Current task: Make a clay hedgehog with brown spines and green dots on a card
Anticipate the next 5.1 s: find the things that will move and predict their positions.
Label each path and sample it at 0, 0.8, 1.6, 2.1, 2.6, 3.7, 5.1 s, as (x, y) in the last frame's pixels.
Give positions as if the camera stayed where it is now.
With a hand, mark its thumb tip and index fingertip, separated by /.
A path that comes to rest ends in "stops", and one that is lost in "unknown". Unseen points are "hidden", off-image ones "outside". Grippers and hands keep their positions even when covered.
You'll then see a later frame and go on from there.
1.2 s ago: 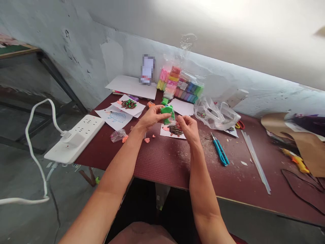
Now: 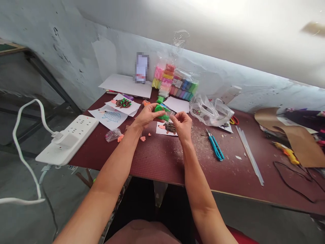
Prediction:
green clay in clear wrapper: (162, 113) (164, 111) (164, 110) (162, 110) (163, 113) (157, 108) (153, 123)
left hand: (169, 113)/(163, 111) (170, 115)/(166, 109) (172, 117)/(167, 112) (171, 114)/(168, 112) (170, 120)/(167, 116) (166, 114)/(162, 109) (167, 111)/(161, 117)
right hand: (169, 114)/(174, 119) (172, 115)/(170, 113) (168, 117)/(171, 120) (167, 117)/(167, 117) (167, 122)/(165, 123) (182, 109)/(178, 111) (170, 117)/(173, 123)

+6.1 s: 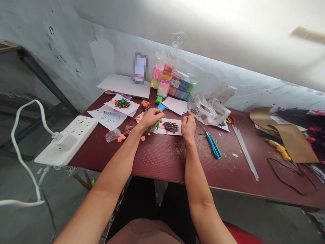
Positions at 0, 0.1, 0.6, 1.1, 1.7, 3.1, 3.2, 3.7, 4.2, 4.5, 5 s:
green clay in clear wrapper: (154, 125) (154, 126) (153, 125) (153, 127) (151, 129) (150, 134) stops
left hand: (164, 115)/(164, 119) (164, 115)/(164, 119) (163, 115)/(164, 118) (161, 116)/(162, 119) (158, 119)/(159, 121) (160, 127)/(160, 119) (158, 128)/(160, 120) (157, 125)/(157, 120) (153, 123)/(156, 124) (154, 123)/(156, 123) (154, 122)/(157, 121)
right hand: (185, 117)/(183, 120) (186, 117)/(183, 120) (180, 111)/(177, 112) (178, 112)/(177, 114) (171, 122)/(169, 119) (171, 119)/(170, 120) (171, 119)/(169, 120) (182, 118)/(182, 124) (190, 123)/(186, 123) (198, 129)/(197, 131) (190, 126)/(190, 126)

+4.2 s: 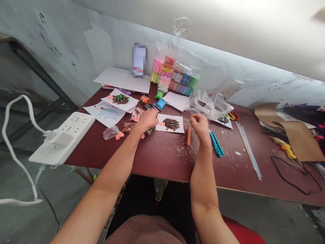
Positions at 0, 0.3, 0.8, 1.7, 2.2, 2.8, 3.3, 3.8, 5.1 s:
left hand: (154, 120)/(157, 121) (154, 120)/(157, 120) (155, 119)/(158, 117) (169, 116)/(168, 117) (162, 119)/(164, 116) (159, 123)/(159, 121) (158, 124)/(159, 122) unknown
right hand: (193, 120)/(188, 120) (201, 126)/(199, 128) (192, 123)/(192, 123) (166, 113)/(169, 115) (168, 114)/(168, 116) (169, 117)/(167, 118) (169, 118)/(166, 119) (169, 118)/(166, 119) (175, 113)/(175, 117)

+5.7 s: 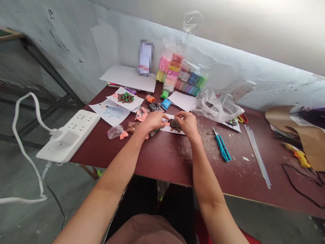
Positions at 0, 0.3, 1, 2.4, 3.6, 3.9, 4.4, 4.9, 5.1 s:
green clay in clear wrapper: (153, 131) (153, 132) (153, 132) (161, 122) (170, 114) stops
left hand: (164, 124)/(168, 118) (165, 124)/(169, 119) (164, 124)/(169, 119) (173, 103)/(170, 112) (176, 110)/(169, 109) (179, 110)/(172, 111) (178, 107)/(171, 111) (172, 114)/(176, 109) (171, 113)/(175, 106)
right hand: (175, 118)/(173, 118) (174, 118)/(172, 119) (173, 118)/(171, 118) (163, 121)/(166, 128) (174, 117)/(175, 119) (175, 112)/(180, 116) (174, 112)/(174, 110) (176, 116)/(173, 111) (173, 116)/(171, 115)

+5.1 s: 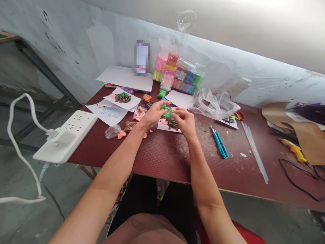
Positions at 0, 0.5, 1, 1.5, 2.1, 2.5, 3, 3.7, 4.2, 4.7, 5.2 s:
green clay in clear wrapper: (167, 112) (167, 114) (165, 113) (164, 113) (165, 114) (162, 121) (159, 120) (158, 122) (159, 125) (158, 122) (159, 125)
left hand: (168, 111)/(172, 105) (168, 113)/(173, 106) (167, 109)/(170, 100) (167, 109)/(170, 101) (162, 108)/(168, 102) (180, 105)/(170, 118) (176, 106)/(169, 111) (176, 107)/(168, 116) (180, 115)/(174, 119) (175, 109)/(171, 117) (177, 111)/(169, 121)
right hand: (171, 114)/(169, 113) (168, 115)/(167, 116) (166, 116)/(167, 118) (165, 116)/(163, 118) (173, 110)/(173, 114) (174, 110)/(174, 112) (173, 110)/(170, 109) (175, 112)/(175, 111) (171, 114)/(175, 115) (178, 111)/(177, 113) (173, 114)/(173, 117)

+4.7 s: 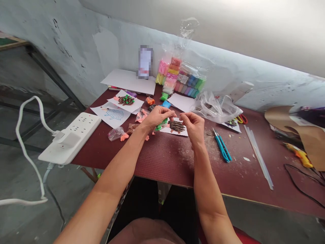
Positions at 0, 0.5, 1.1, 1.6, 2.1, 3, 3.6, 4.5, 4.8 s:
green clay in clear wrapper: (161, 125) (162, 127) (153, 130) stops
small green clay piece: (180, 115) (176, 117) (178, 123) stops
left hand: (178, 112)/(173, 120) (180, 114)/(172, 124) (161, 118)/(163, 119) stops
right hand: (181, 114)/(179, 117) (176, 117)/(175, 120) (179, 123)/(177, 124) (179, 123)/(177, 123) (178, 122)/(176, 123) (178, 123)/(174, 123) (178, 122)/(175, 123) stops

